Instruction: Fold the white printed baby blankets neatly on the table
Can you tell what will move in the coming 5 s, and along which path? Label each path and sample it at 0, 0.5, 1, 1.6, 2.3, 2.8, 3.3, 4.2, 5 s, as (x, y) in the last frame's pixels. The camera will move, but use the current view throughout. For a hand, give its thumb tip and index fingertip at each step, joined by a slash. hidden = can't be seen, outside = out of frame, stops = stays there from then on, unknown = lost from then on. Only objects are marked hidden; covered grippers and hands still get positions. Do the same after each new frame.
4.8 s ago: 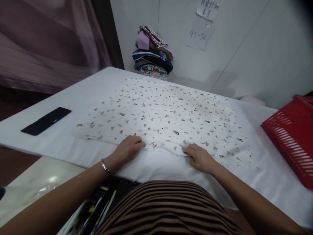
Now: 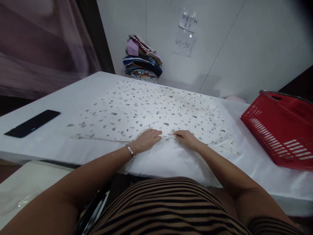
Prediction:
white printed baby blanket: (160, 108) (160, 107) (160, 107) (156, 103) (158, 101) (158, 101) (158, 100) (159, 100) (158, 96)
left hand: (158, 139)/(159, 140) (167, 141)/(171, 141) (166, 140)/(167, 140) (167, 138)/(167, 139) (167, 139)/(167, 140) (167, 140)/(167, 140) (167, 140)/(166, 141) (167, 136)/(166, 137) (169, 118)/(168, 119)
right hand: (178, 137)/(173, 138) (178, 136)/(175, 137) (174, 143)/(172, 140) (189, 143)/(186, 143) (226, 148)/(222, 145) (231, 146)/(232, 147) (234, 148)/(237, 151) unknown

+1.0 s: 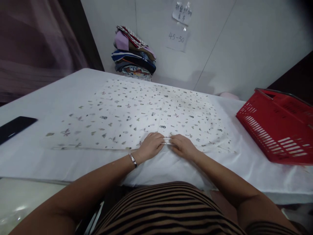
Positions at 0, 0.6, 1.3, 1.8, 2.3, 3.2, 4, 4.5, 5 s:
white printed baby blanket: (156, 109) (151, 104) (153, 102) (153, 101) (153, 101) (154, 101) (153, 97) (154, 103) (155, 102)
left hand: (163, 144)/(165, 144) (164, 142)/(165, 142) (165, 143)/(164, 144) (164, 144)/(164, 144) (164, 144)/(164, 145) (164, 140)/(163, 141) (166, 121)/(165, 121) (167, 145)/(167, 148) (170, 141)/(167, 144)
right hand: (172, 147)/(169, 143) (187, 145)/(184, 145) (224, 148)/(219, 145) (228, 145)/(228, 146) (230, 146)/(234, 150) unknown

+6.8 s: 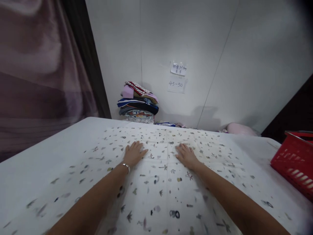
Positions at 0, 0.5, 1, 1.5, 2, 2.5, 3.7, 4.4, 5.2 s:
white printed baby blanket: (159, 164) (159, 164) (159, 167) (161, 180) (160, 178) (157, 175) (158, 178) (161, 166) (164, 162)
left hand: (147, 150)/(143, 144) (135, 150)/(134, 146) outside outside outside outside outside (147, 232)/(148, 216) (144, 196)/(139, 196)
right hand: (176, 154)/(176, 147) (179, 154)/(179, 148) outside/(257, 231) outside outside outside outside (244, 214)/(232, 210) (243, 194)/(238, 192)

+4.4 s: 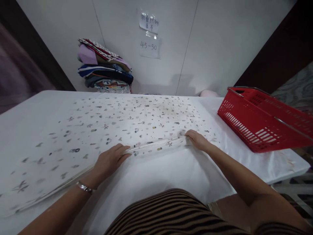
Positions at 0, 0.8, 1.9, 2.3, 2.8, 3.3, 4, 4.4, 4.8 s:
white printed baby blanket: (134, 119) (135, 114) (135, 120) (134, 118) (137, 112) (144, 110) stops
left hand: (128, 153)/(129, 149) (121, 133)/(118, 136) (117, 139)/(115, 144) (124, 137)/(120, 140) (193, 118)/(192, 115) (204, 116)/(200, 120) (205, 117)/(204, 123) stops
right hand: (189, 137)/(184, 137) (188, 125)/(187, 126) (216, 136)/(212, 134) (201, 122)/(203, 123) (207, 122)/(206, 123) (209, 121)/(206, 123) (207, 119)/(204, 116) stops

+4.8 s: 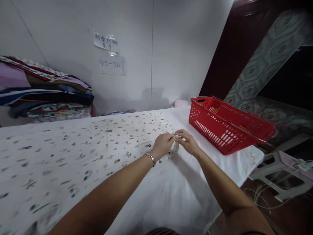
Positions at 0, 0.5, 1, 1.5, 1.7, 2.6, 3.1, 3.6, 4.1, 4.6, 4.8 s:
white printed baby blanket: (90, 149) (93, 150) (91, 151) (89, 154) (86, 157) (80, 159) (82, 154) (81, 139) (91, 127) (98, 160) (99, 158)
left hand: (175, 138)/(176, 142) (160, 151)/(159, 143) (147, 160)/(145, 156) (134, 173)/(129, 175) (126, 179)/(119, 185) (110, 161)/(95, 175) (107, 164)/(93, 178) (111, 138)/(102, 147) (113, 157)/(111, 158) (134, 190)/(134, 191) (138, 176)/(136, 177)
right hand: (176, 139)/(173, 137) (186, 131)/(185, 132) (186, 130)/(185, 130) (188, 130)/(187, 130) (188, 131)/(188, 130) (184, 124)/(185, 127) (182, 128)/(183, 131) unknown

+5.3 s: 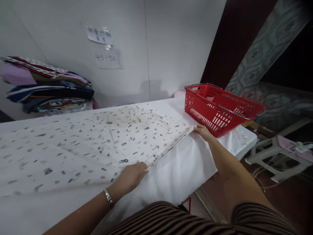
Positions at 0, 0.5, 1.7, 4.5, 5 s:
white printed baby blanket: (100, 140) (101, 137) (104, 136) (72, 164) (84, 156)
right hand: (191, 127)/(194, 130) (196, 136)/(194, 135) (195, 135)/(195, 134) unknown

